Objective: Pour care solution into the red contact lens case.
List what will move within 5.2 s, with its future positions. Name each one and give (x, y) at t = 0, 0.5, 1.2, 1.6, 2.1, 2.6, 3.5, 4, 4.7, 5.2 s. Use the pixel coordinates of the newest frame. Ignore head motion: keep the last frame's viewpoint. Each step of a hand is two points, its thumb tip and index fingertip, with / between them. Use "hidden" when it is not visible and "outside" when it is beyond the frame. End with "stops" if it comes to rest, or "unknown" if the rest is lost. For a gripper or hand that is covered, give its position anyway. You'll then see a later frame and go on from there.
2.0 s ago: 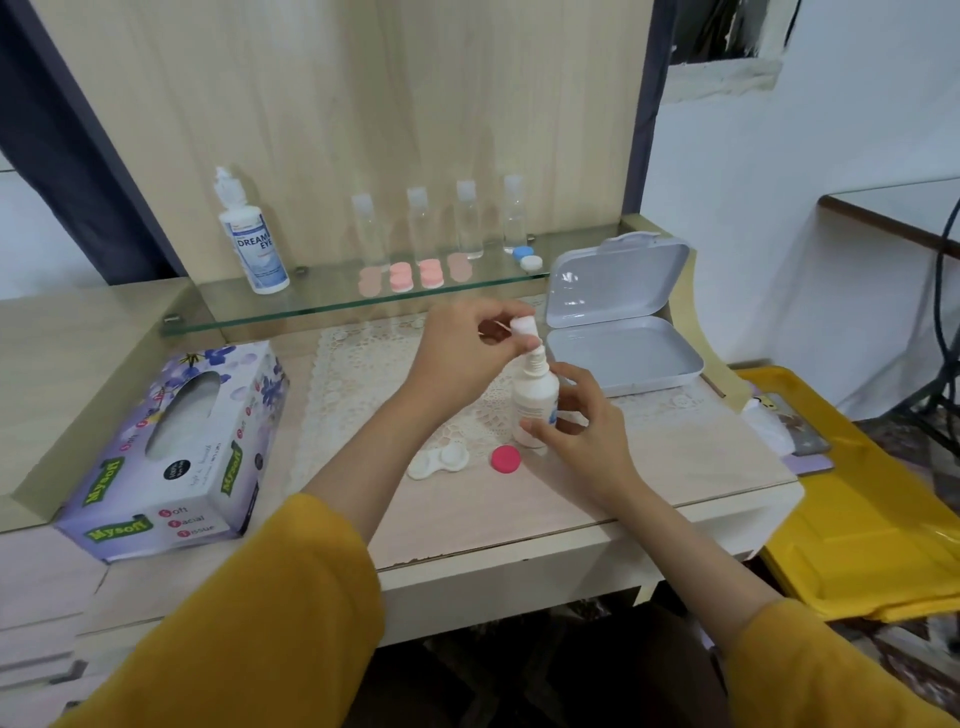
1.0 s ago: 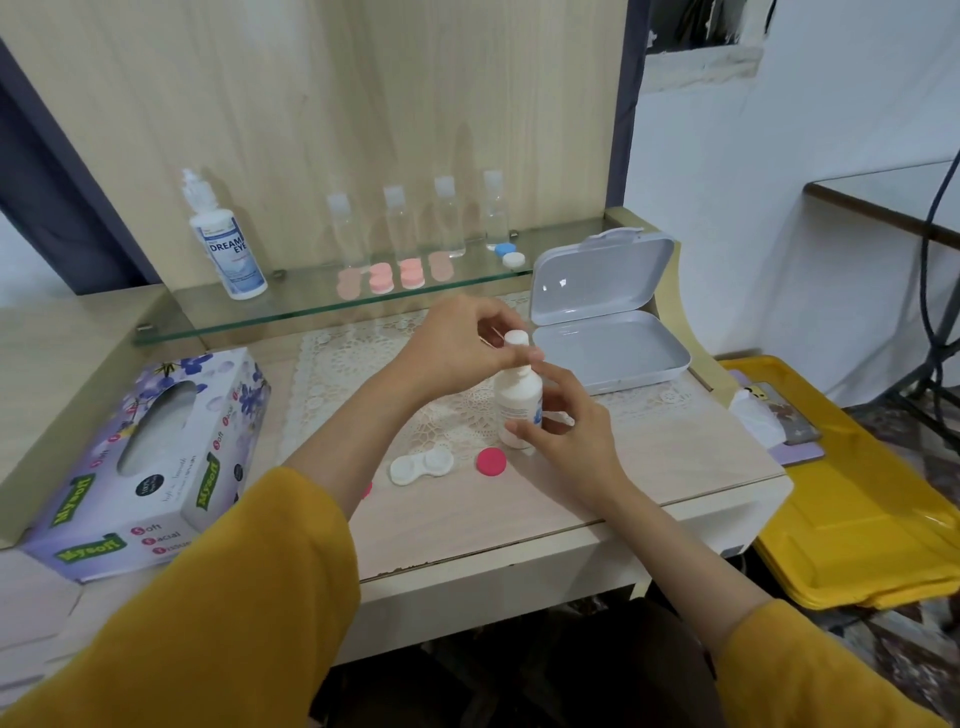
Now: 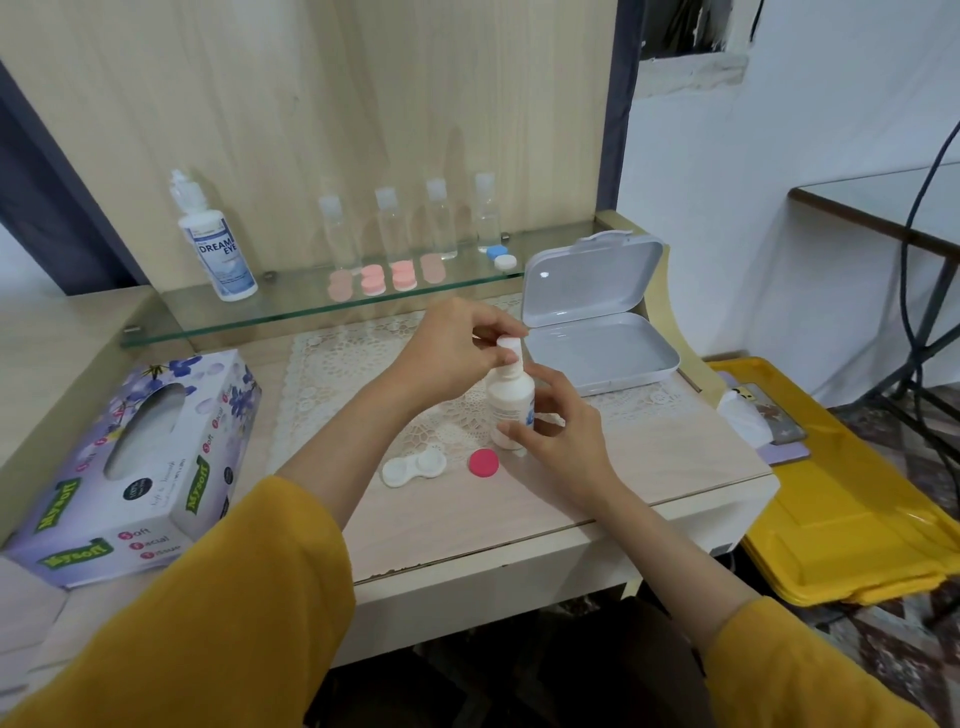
small white solution bottle: (510, 402) (505, 390) (492, 339) (477, 346) stops
white bottle cap: (509, 351) (511, 335) (500, 292) stops
red lens case cap: (355, 489) (355, 489) (355, 489) (351, 486) (382, 468) (399, 472) stops
left hand: (514, 353)/(526, 328) (349, 438)/(353, 425) (336, 461)/(339, 436) (362, 482)/(361, 456) (395, 479)/(386, 450) (415, 478)/(404, 458) (422, 478)/(391, 468) (431, 484)/(397, 462) (415, 490)/(406, 448) (411, 491)/(402, 451)
right hand: (501, 423)/(518, 367) (494, 398)/(512, 352) (483, 342)/(512, 307) (445, 423)/(454, 394) (408, 474)/(415, 437) (415, 470)/(412, 450) (413, 472)/(411, 452) (419, 472)/(414, 454) (414, 484)/(415, 439) (475, 476)/(471, 452)

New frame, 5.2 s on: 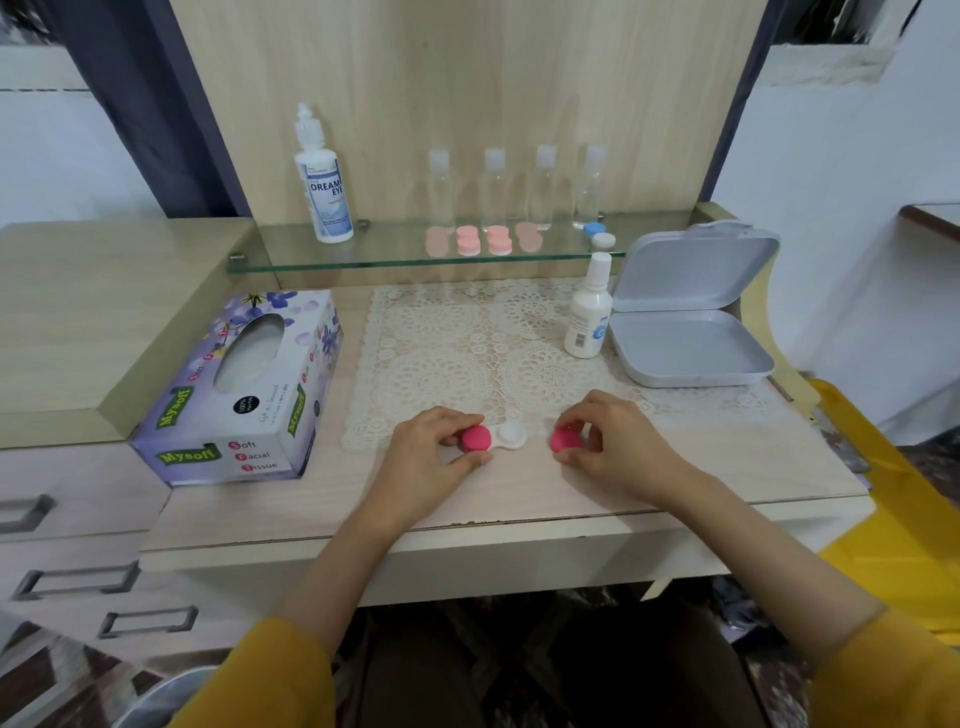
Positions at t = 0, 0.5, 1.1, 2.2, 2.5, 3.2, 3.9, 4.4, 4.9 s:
white lens case base: (494, 437) (494, 438) (493, 440) (494, 442) (494, 441) (494, 442) (532, 296) (571, 223) (561, 240)
red lens case cap: (475, 438) (475, 439) (475, 440) (476, 442) (476, 441) (476, 441) (518, 285) (564, 213) (557, 228)
red lens case cap: (564, 438) (512, 432) (511, 435) (512, 434) (511, 437) (511, 438) (546, 303) (575, 225) (563, 242)
left hand: (490, 451)/(484, 412) (487, 449)/(487, 416) (487, 449)/(486, 417) (490, 451)/(487, 421) (489, 453)/(489, 421) (486, 452)/(488, 420) (445, 392)/(443, 368) (456, 388)/(449, 354) (458, 391)/(449, 357)
right hand: (552, 448)/(549, 424) (514, 432)/(500, 428) (509, 438)/(490, 425) (493, 442)/(530, 432) (515, 440)/(497, 434) (519, 441)/(498, 435) (540, 308)/(534, 304) (564, 218)/(588, 224) (550, 240)/(581, 240)

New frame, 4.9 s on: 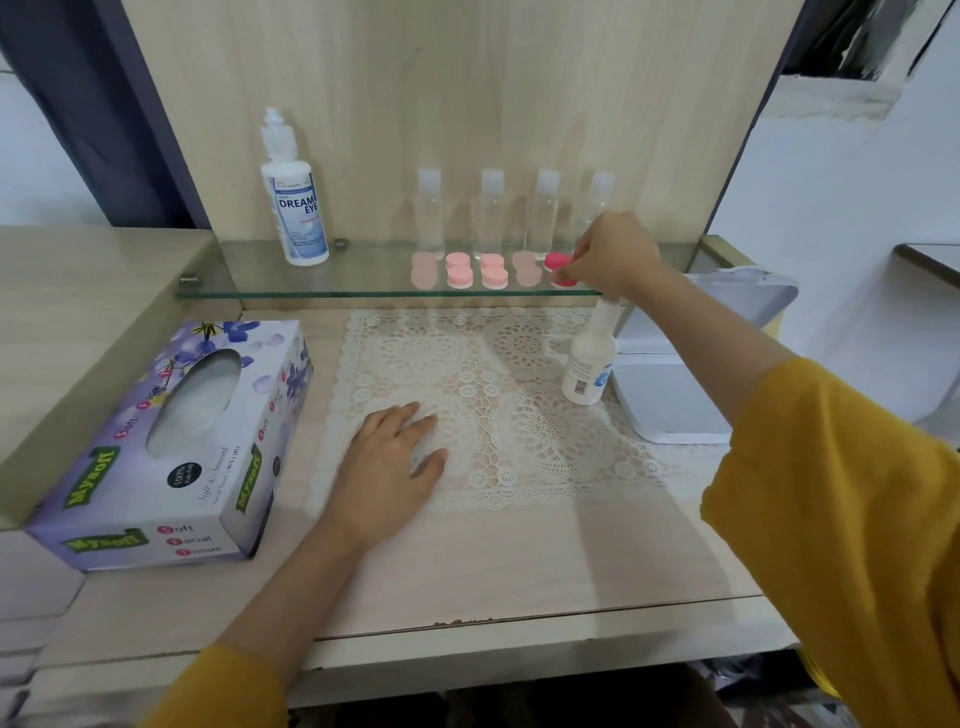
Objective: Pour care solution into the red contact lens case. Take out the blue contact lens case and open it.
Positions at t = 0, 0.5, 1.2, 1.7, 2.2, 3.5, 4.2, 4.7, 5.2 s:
blue lens case cap: (598, 264) (598, 264) (581, 247) (485, 450) (480, 495) (478, 502) (448, 508) stops
white lens case cap: (609, 277) (609, 277) (596, 264) (520, 462) (513, 492) stops
clear lens case base: hidden hidden (590, 262) (501, 466) (498, 502) stops
left hand: (444, 447)/(434, 402) (442, 439)/(434, 398) (438, 442)/(431, 406) (442, 468)/(448, 448) (483, 500)/(490, 464) (484, 512)/(498, 471) (487, 529)/(477, 472) (490, 516)/(484, 491) (489, 517)/(485, 488)
right hand: (549, 273)/(583, 274) (596, 280)/(595, 263) (594, 271)/(582, 252) (522, 475)/(490, 454) (511, 504)/(504, 481) (506, 508)/(494, 482) (506, 512)/(503, 491) (497, 521)/(498, 491) (504, 515)/(508, 495)

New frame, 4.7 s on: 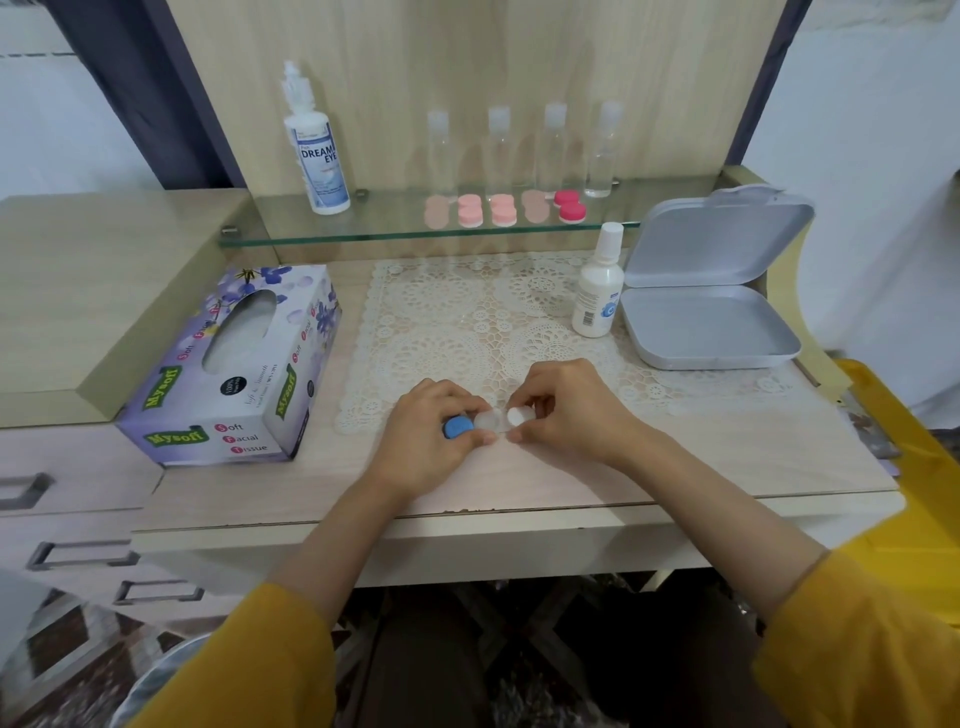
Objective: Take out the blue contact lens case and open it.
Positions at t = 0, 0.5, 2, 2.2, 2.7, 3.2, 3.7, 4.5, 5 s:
white lens case cap: (519, 414) (520, 415) (519, 416) (522, 418) (521, 419) (555, 414) stops
clear lens case base: (502, 420) (503, 421) (500, 421) (501, 423) (502, 424) (505, 420) (513, 411) (707, 319) (706, 319)
left hand: (498, 430)/(492, 409) (496, 431)/(493, 407) (498, 433)/(492, 405) (498, 432)/(494, 407) (499, 433)/(492, 407) (498, 431)/(494, 404) (498, 432)/(491, 397) (596, 414)/(579, 381) (583, 410)/(578, 383)
right hand: (504, 435)/(505, 410) (510, 429)/(514, 412) (522, 423)/(491, 408) (520, 429)/(494, 402) (530, 424)/(499, 411) (527, 428)/(527, 391) (524, 416)/(522, 396) (712, 323)/(726, 304) (740, 336)/(708, 312)

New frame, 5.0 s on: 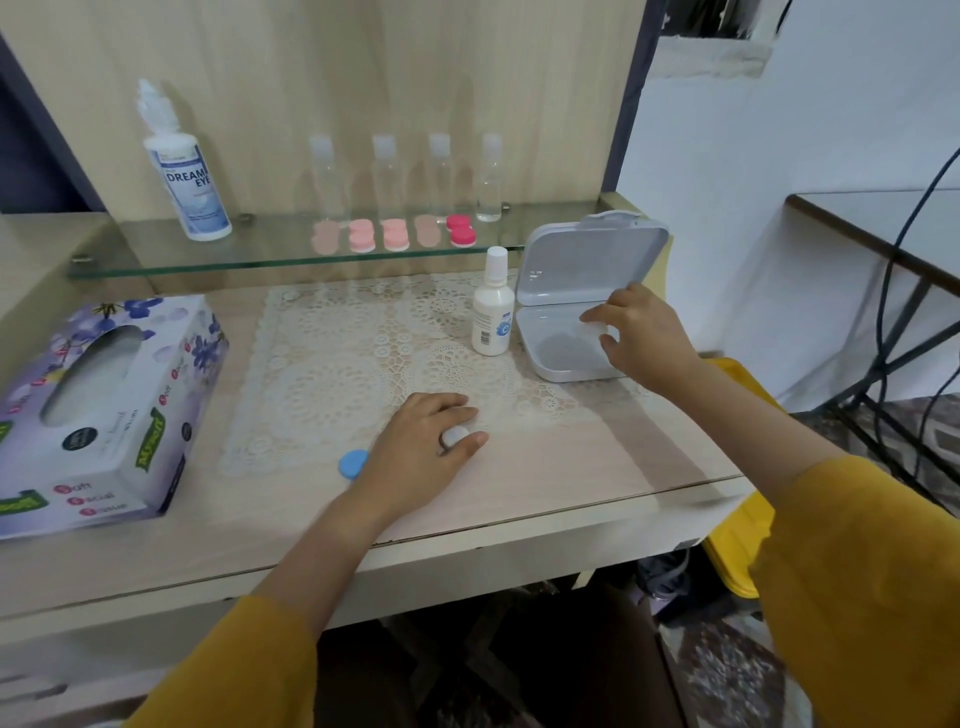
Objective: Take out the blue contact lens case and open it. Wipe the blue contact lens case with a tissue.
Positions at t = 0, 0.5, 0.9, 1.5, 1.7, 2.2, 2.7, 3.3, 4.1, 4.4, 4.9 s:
clear lens case base: (591, 333) (595, 333) (543, 364) (389, 437) stops
white tissue: hidden hidden hidden hidden hidden hidden hidden (117, 363) (110, 367) (112, 378) (146, 369)
left hand: (481, 428)/(478, 401) (481, 428)/(478, 401) (438, 395)/(439, 380) (310, 430)/(309, 398) (309, 431)/(308, 398) (135, 354)/(141, 341) (103, 377)/(113, 352) (81, 378)/(112, 394) (64, 345)/(89, 350) (106, 362)/(115, 328) (130, 308)/(139, 308)
right hand: (620, 347)/(592, 327) (617, 348)/(595, 323) (537, 353)/(547, 336) (403, 431)/(401, 412) (400, 435)/(401, 415) (383, 465)/(399, 405) stops

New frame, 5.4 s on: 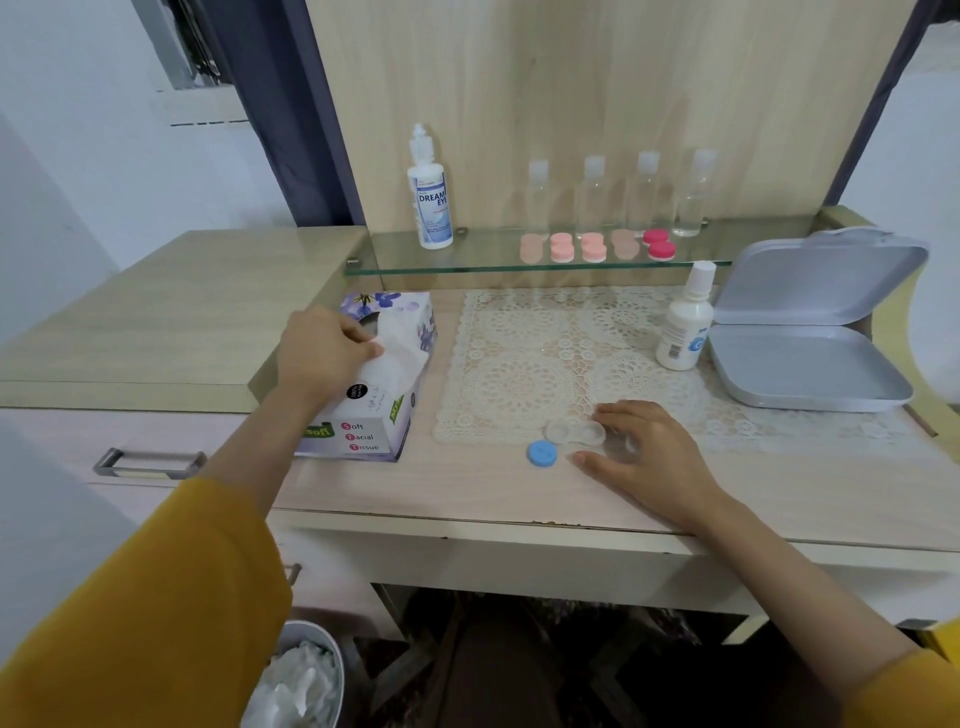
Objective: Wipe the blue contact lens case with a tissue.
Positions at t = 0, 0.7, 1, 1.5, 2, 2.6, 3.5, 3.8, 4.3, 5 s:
white tissue: (394, 357) (458, 388) (497, 399) (523, 409) (491, 407) (540, 429) stops
left hand: (377, 339)/(369, 339) (459, 346)/(473, 348) (497, 366)/(506, 358) (546, 376)/(539, 368) (504, 384)/(503, 376) (555, 417)/(554, 382) (529, 422)/(550, 421) (531, 423)/(553, 413) (536, 423)/(554, 421) (539, 425)/(555, 414)
right hand: (573, 453)/(587, 411) (587, 402)/(593, 386) (514, 399)/(516, 379) (542, 375)/(549, 379) (576, 418)/(569, 388) (589, 435)/(581, 407) stops

